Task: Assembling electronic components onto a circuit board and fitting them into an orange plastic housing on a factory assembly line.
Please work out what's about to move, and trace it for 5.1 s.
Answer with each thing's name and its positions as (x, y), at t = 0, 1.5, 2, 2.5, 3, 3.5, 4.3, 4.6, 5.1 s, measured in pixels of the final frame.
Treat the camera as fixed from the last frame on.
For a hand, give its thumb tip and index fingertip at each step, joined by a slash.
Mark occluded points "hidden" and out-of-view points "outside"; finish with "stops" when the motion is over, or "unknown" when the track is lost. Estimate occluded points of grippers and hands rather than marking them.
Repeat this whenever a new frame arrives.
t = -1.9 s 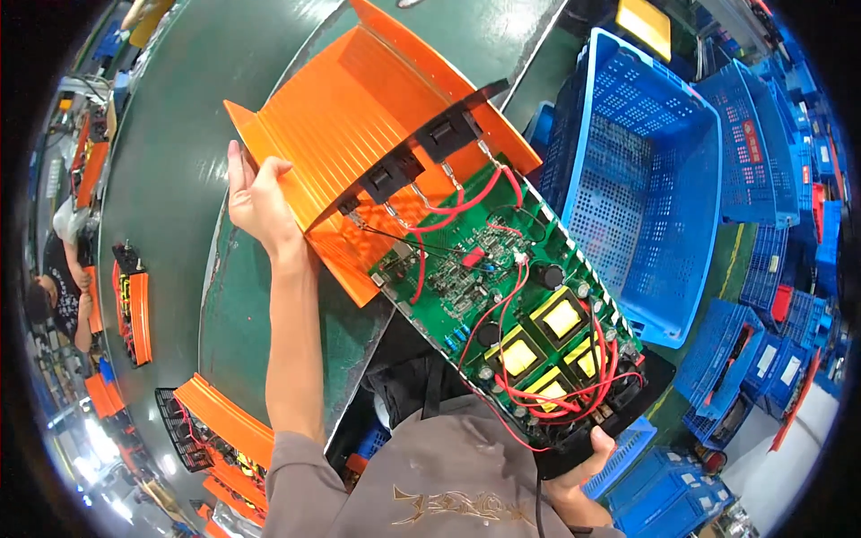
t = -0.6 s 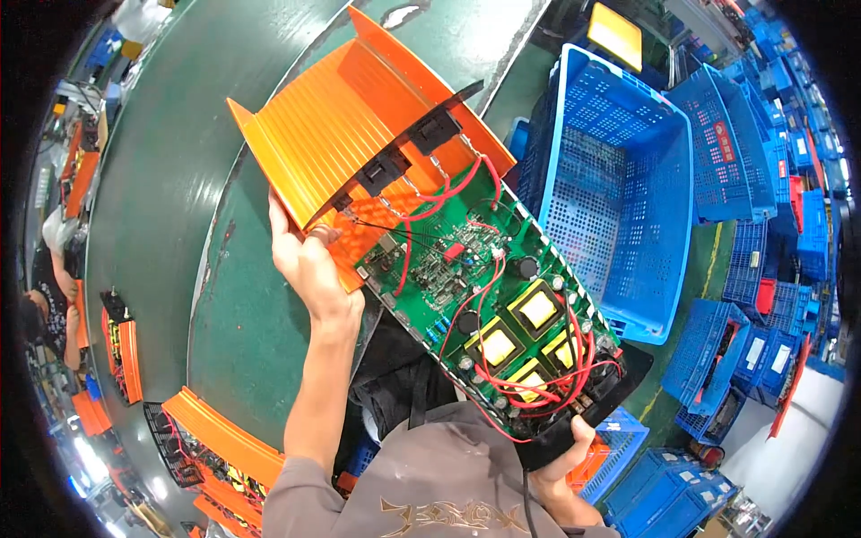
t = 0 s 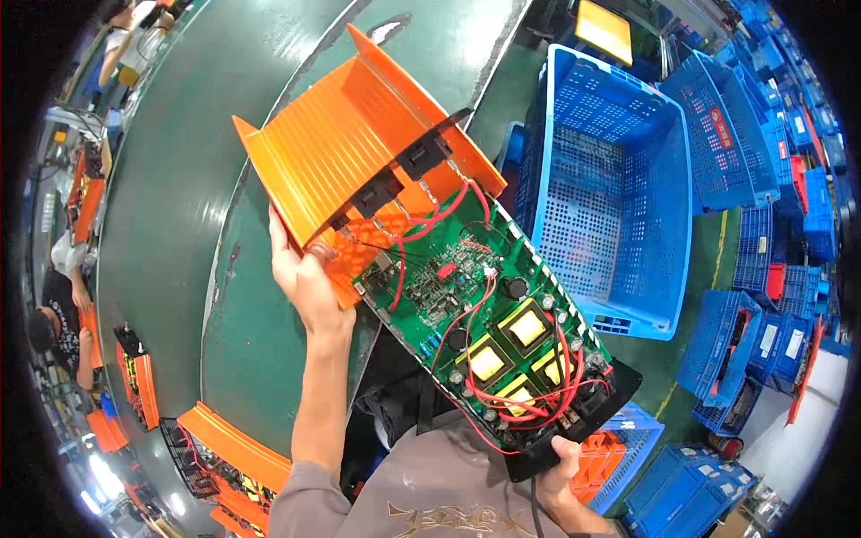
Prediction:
orange ribbed housing: (352, 159) (335, 206) (342, 208) (349, 206) (351, 203) (345, 171) (346, 160) (354, 154) (354, 155)
green circuit board with black end panels: (484, 307) (491, 323) (486, 320) (488, 324) (490, 328) (482, 309) (484, 292) stops
left hand: (319, 249)/(279, 196) (348, 112)/(344, 89) (365, 108)/(359, 85) (363, 102)/(359, 80) (365, 105)/(364, 75) (249, 162)/(202, 150) (238, 165)/(221, 137) (237, 157)/(216, 131) (226, 169)/(203, 146)
right hand: (554, 444)/(558, 401) (594, 420)/(583, 383) (586, 437)/(584, 388) (583, 435)/(580, 394) (586, 433)/(572, 401) (583, 423)/(570, 379) (588, 406)/(566, 373) (584, 416)/(571, 367) (594, 372)/(571, 342)

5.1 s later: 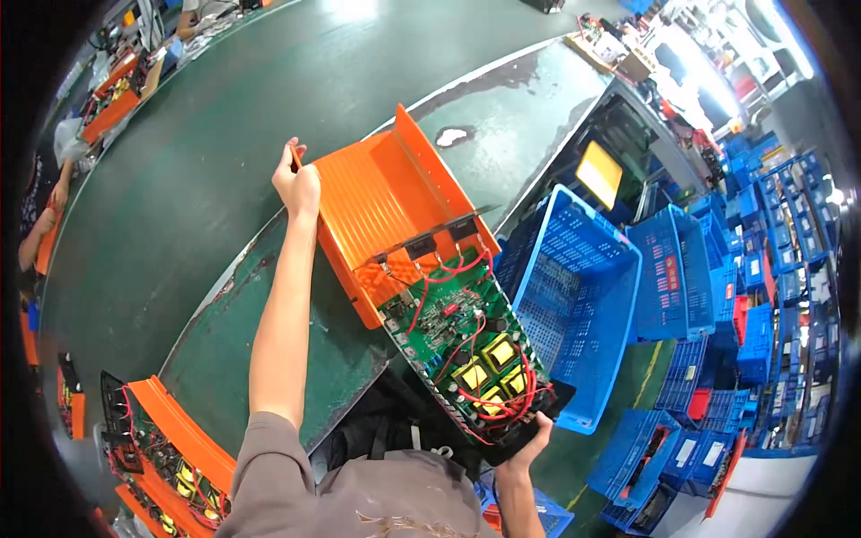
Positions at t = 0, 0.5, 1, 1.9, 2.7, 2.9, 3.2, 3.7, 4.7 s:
orange ribbed housing: (387, 213) (382, 208) (389, 212) (343, 208) stops
green circuit board with black end panels: (464, 343) (475, 338) (478, 339) (476, 326) (484, 327) (484, 327) (474, 339) (439, 381) (480, 338)
left hand: (305, 167)/(294, 137) (292, 178)/(282, 152) (304, 175)/(295, 147) (408, 277)/(413, 211) (398, 261)/(403, 192) (399, 261)/(405, 198) (381, 257)/(374, 209) (493, 206)/(498, 187) (455, 289)/(473, 252)
right hand: (542, 413)/(524, 391) (558, 416)/(545, 392) (556, 420)/(538, 399) (567, 390)/(540, 376) (567, 402)/(537, 391) (558, 409)/(529, 392) (540, 433)/(515, 415) (541, 443)/(518, 433) (528, 435)/(504, 420)

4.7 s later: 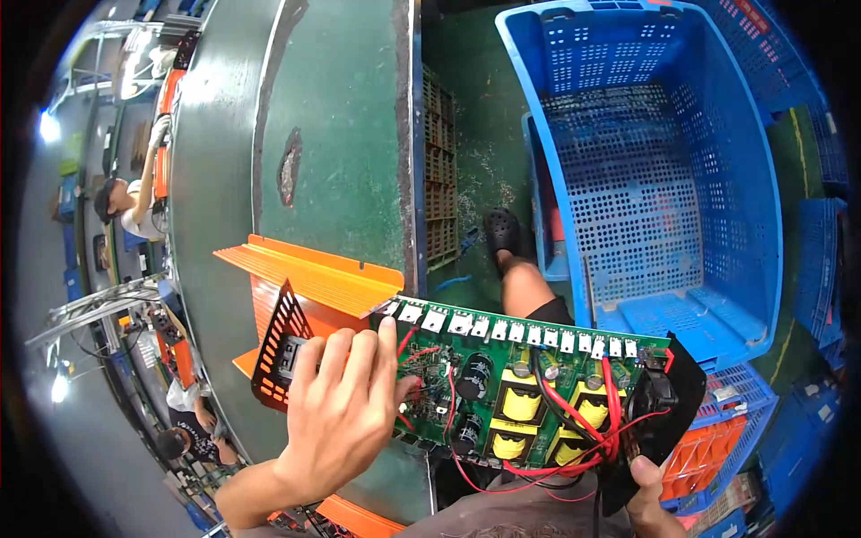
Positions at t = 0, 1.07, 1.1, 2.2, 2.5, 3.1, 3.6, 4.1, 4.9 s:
orange ribbed housing: (303, 316) (303, 316) (303, 316) (316, 331) (318, 327) (321, 335) (323, 324) (325, 326) (341, 304)
green circuit board with black end panels: (498, 390) (495, 389) (494, 390) (509, 374) (510, 371) (524, 359) (528, 347) (520, 362) (530, 364)
left hand: (402, 382)/(385, 326) (381, 367)/(381, 321) (381, 367)/(382, 322) (315, 398)/(266, 374) (314, 396)/(265, 368) (315, 388)/(272, 363) (305, 376)/(264, 367) (280, 217)/(293, 236) (299, 203)/(307, 213)
right hand: (628, 461)/(616, 417) (634, 465)/(609, 426) (634, 465)/(609, 427) (673, 448)/(638, 406) (673, 454)/(649, 403) (682, 428)/(645, 393) (685, 433)/(651, 395) (675, 437)/(651, 396) (644, 490)/(651, 408)

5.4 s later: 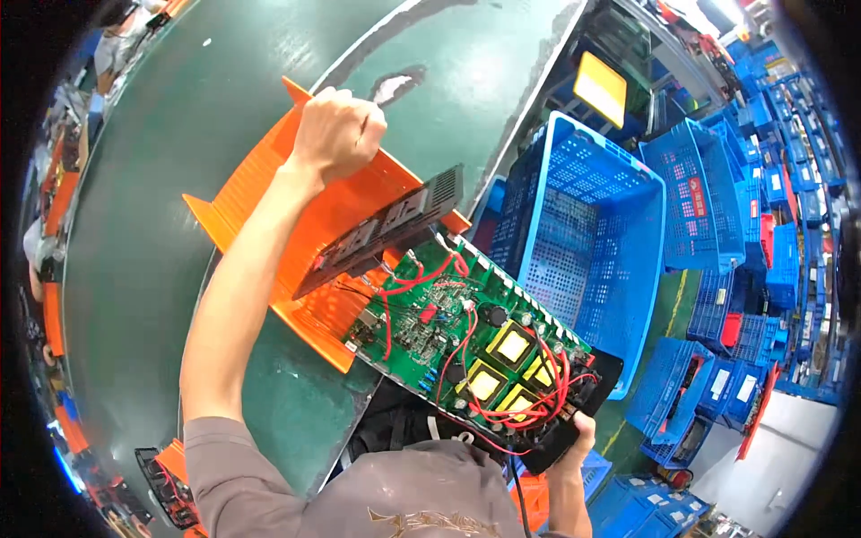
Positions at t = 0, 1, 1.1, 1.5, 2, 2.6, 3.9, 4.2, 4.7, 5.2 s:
orange ribbed housing: (323, 222) (292, 396) (295, 392) (295, 384) (285, 378) (279, 384) (291, 381) stops
green circuit board with black end panels: (468, 339) (481, 341) (483, 339) (473, 330) (468, 324) (449, 336) (451, 319) (453, 324) (454, 309) (447, 306)
left hand: (374, 115)/(356, 132) (295, 319)/(244, 324) (299, 317)/(247, 321) (292, 318)/(236, 331) (192, 377)/(171, 362) (311, 446)/(284, 443) (267, 438)/(254, 437) (217, 328)/(207, 314) (227, 294)/(228, 320) (223, 299)/(223, 326)
right hand: (582, 416)/(561, 388) (623, 300)/(588, 301) (624, 299)/(588, 300) (605, 280)/(573, 286) (590, 282)/(579, 263) (577, 274)/(566, 243) (584, 283)/(572, 240) (581, 314)/(564, 263) (627, 216)/(593, 185) (599, 179)/(561, 157)

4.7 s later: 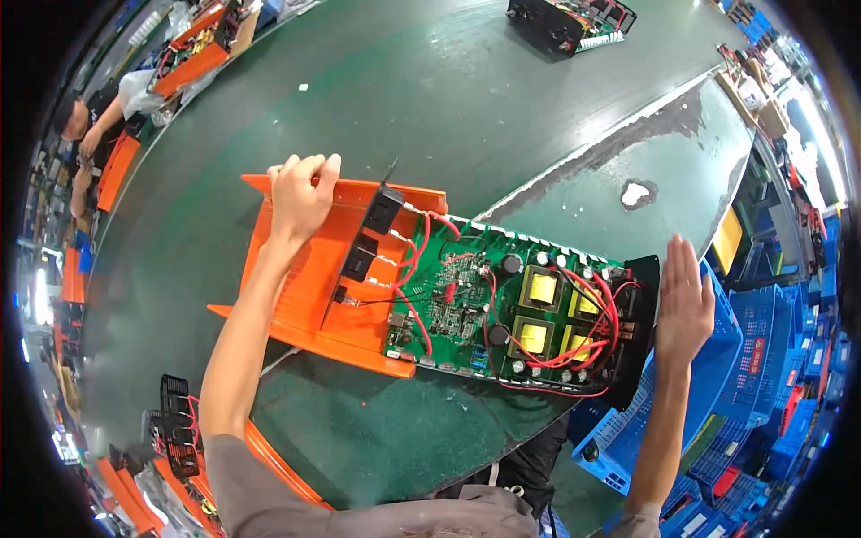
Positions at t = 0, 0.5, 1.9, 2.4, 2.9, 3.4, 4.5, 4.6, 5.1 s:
orange ribbed housing: (330, 269) (326, 269) (333, 274) (332, 282) (325, 271) (346, 309) (470, 264) (495, 251) (465, 281)
green circuit board with black end panels: (509, 307) (497, 303) (491, 297) (486, 301) (490, 295) (529, 369) (649, 267) (654, 248) (659, 252)
left hand: (333, 160)/(315, 184) (325, 162)/(307, 185) (331, 163)/(312, 180) (323, 170)/(305, 191) (316, 171)/(304, 188) (383, 213)/(368, 229) (459, 173)/(440, 185) (476, 165)/(458, 176) (408, 197)/(390, 218)
right hand: (697, 276)/(674, 240) (681, 236)/(654, 213) (620, 398)/(658, 328) (627, 389)/(644, 320) (628, 390)/(640, 312) (629, 444)/(656, 389) (720, 314)/(714, 246) (728, 288)/(717, 226) (727, 299)/(716, 231)

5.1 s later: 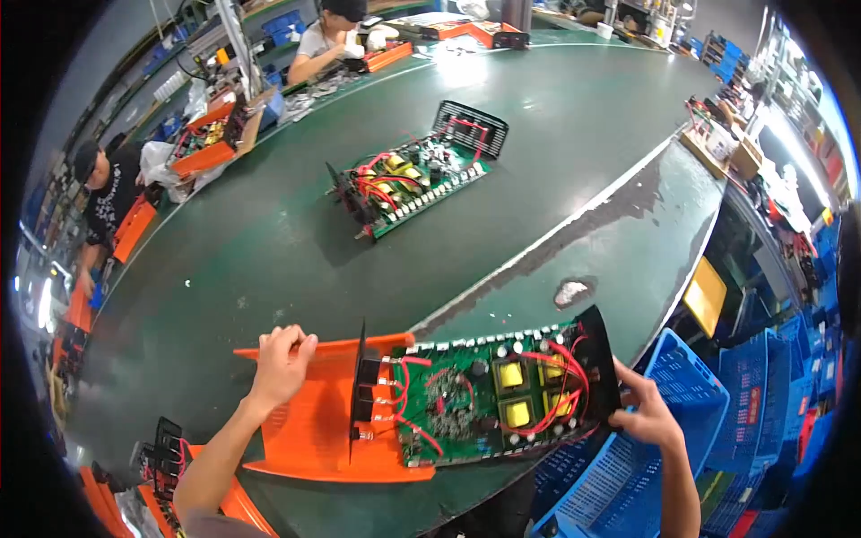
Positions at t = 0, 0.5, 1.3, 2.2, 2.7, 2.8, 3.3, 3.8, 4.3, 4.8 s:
orange ribbed housing: (330, 408) (321, 364) (321, 364) (321, 364) (297, 388) (292, 391) (319, 356) (328, 349) (344, 314) (358, 312)
green circuit board with black end panels: (491, 397) (482, 350) (482, 350) (482, 350) (437, 378) (431, 381) (422, 415) (432, 426) (431, 428) (403, 444)
green circuit board with black end panels: (414, 175) (413, 178) (438, 166) (615, 217) (619, 198) stops
left hand: (311, 341)/(302, 353) (337, 199)/(338, 218) (346, 189)/(333, 203) (553, 179)/(528, 179) (225, 390)/(229, 376) (238, 427)/(241, 413) (276, 401)/(275, 410) (291, 357)/(281, 333) (274, 317)/(266, 296) (306, 347)/(295, 342)
right hand: (614, 418)/(609, 352) (532, 166)/(531, 146) (517, 112)/(520, 117) (676, 194)/(681, 184) (559, 346)/(567, 309) (554, 339)/(549, 320) (560, 427)/(562, 407) (536, 495)/(564, 461) (523, 514)/(513, 477) (539, 512)/(515, 485)

